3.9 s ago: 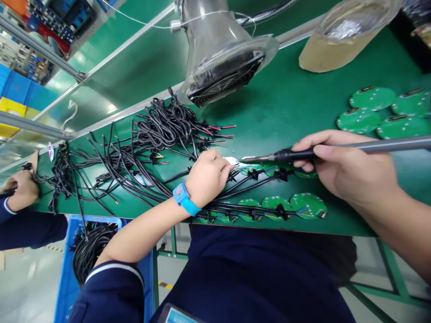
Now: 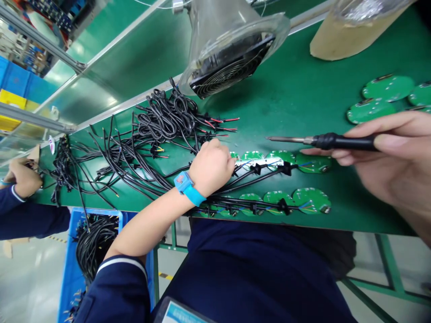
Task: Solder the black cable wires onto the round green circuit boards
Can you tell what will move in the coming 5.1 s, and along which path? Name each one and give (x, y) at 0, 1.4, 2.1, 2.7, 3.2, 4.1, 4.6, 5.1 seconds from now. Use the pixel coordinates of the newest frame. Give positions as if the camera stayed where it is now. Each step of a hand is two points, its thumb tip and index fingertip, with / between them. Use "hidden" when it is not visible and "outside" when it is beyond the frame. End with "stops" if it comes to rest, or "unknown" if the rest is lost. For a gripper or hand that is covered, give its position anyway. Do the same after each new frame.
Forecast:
soldering iron: (350, 143) (363, 147) (370, 145) (361, 150) (377, 142) (401, 149) (399, 146) (421, 141)
bundled black cable: hidden hidden hidden hidden (180, 108) (164, 108) (157, 117) (164, 125)
left hand: (233, 158)/(226, 165) (254, 155)/(250, 163) (251, 153)/(249, 162) (256, 156)/(249, 163) (257, 156)/(251, 165) (195, 128)/(203, 123) (140, 108)/(133, 107) (195, 83)/(200, 83)
right hand: (353, 143)/(353, 136) (354, 148)/(338, 146) (372, 146)/(354, 142) (356, 149)/(341, 147) (381, 141)/(370, 135) (370, 147)/(367, 139) (368, 144)/(365, 137) (393, 134)/(382, 128)

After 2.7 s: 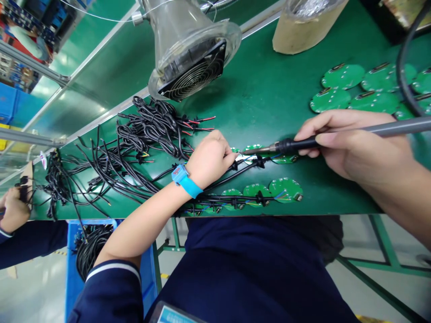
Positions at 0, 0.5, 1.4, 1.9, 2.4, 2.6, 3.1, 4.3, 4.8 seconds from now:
soldering iron: (317, 141) (328, 133) (346, 138) (345, 135) (360, 129) (382, 128) (389, 152) (374, 151) (367, 156)
bundled black cable: hidden (157, 116) (141, 117) (137, 126) (130, 137) (156, 147) (166, 142) stops
left hand: (234, 153)/(228, 161) (235, 154)/(230, 163) (176, 132)/(183, 126) (117, 120)/(111, 119) (149, 98)/(157, 95) (254, 141)/(252, 143) (257, 148)/(248, 154) (259, 149)/(248, 154) (260, 153)/(253, 154)
right hand: (312, 140)/(301, 139) (331, 131)/(322, 127) (320, 138)/(321, 130) (320, 135)/(320, 128) (335, 125)/(331, 119) (352, 122)/(348, 118) (358, 146)/(353, 147) (365, 144)/(360, 141) (351, 149)/(345, 150)

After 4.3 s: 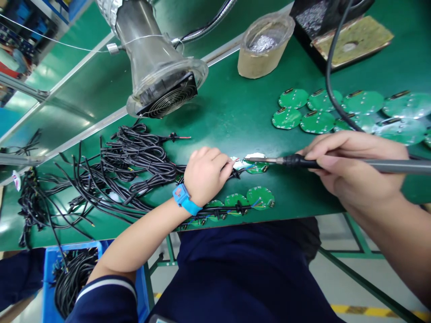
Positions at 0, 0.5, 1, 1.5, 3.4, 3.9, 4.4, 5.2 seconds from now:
soldering iron: (320, 163) (316, 168) (330, 161) (358, 154) (367, 177) (365, 176) (363, 176) (391, 167)
bundled black cable: (147, 160) (147, 160) (147, 160) (161, 171) stops
bundled black cable: (133, 137) (133, 137) (133, 137) (133, 137) (152, 157) stops
left hand: (235, 162)/(227, 166) (236, 166)/(231, 165) (235, 165)/(231, 166) (215, 151)/(222, 145) (259, 158)/(249, 163) (259, 159)/(250, 164) (255, 159)/(250, 168) (252, 158)/(250, 167)
right hand: (313, 157)/(309, 155) (304, 162)/(300, 163) (327, 157)/(322, 155) (360, 152)/(355, 146) (346, 169)/(343, 170) unknown

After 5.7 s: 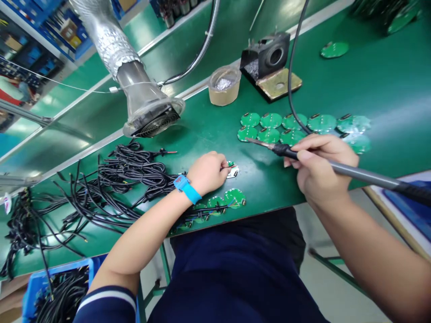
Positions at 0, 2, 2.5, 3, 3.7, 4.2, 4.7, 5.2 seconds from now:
soldering iron: (317, 161) hidden hidden (290, 167) (248, 212) (244, 205) (221, 204) (216, 196)
bunch of wired green circuit boards: (209, 210) (209, 210) (209, 210) (209, 210) (203, 214) (200, 203) (173, 212) (173, 212)
bundled black cable: hidden (102, 185) (102, 185) (101, 178) (110, 199) (107, 208) stops

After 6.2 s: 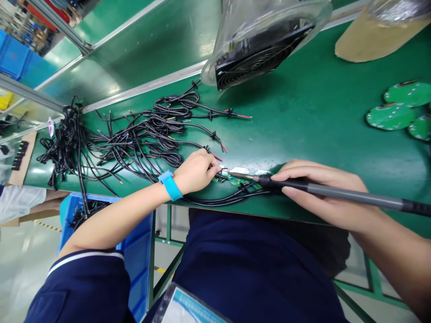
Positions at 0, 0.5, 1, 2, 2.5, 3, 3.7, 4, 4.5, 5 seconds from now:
soldering iron: (303, 187) (304, 186) (302, 188) (300, 190) (299, 189) (316, 181) (346, 167) (347, 180) (340, 189) (332, 189)
bundled black cable: (141, 161) (141, 159) (141, 159) (144, 161) (147, 159) (147, 159) (153, 164) stops
bundled black cable: (166, 153) (166, 153) (166, 153) (166, 153) (166, 153) (166, 153) (166, 145) (171, 141) (178, 161) (177, 161)
left hand: (218, 167)/(216, 174) (218, 170)/(217, 176) (217, 170)/(215, 176) (216, 174)/(212, 182) (217, 175)/(217, 180) (218, 175)/(217, 181) (217, 158)/(215, 156) (222, 146)/(228, 145) (245, 178)/(240, 184) (244, 178)/(237, 184)

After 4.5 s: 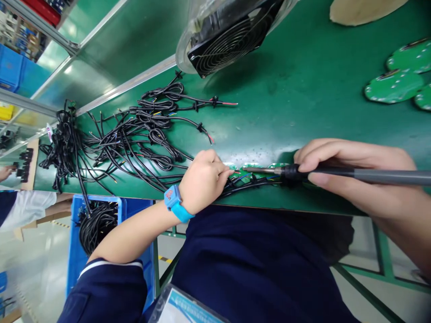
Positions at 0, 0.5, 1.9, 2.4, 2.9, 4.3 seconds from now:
soldering iron: (325, 175) (316, 176) (324, 172) (361, 160) (386, 169) (376, 155)
bundled black cable: (156, 121) (156, 121) (156, 121) (156, 123) (169, 142) (170, 141)
left hand: (231, 170)/(228, 176) (230, 170)/(225, 177) (224, 168)/(222, 178) (206, 135)/(209, 130) (254, 167)/(252, 170) (250, 167)/(246, 176)
right hand: (303, 172)/(305, 173) (296, 175)/(294, 175) (309, 171)/(309, 171) (339, 166)/(336, 151) (361, 166)/(353, 161) (343, 160)/(332, 158)

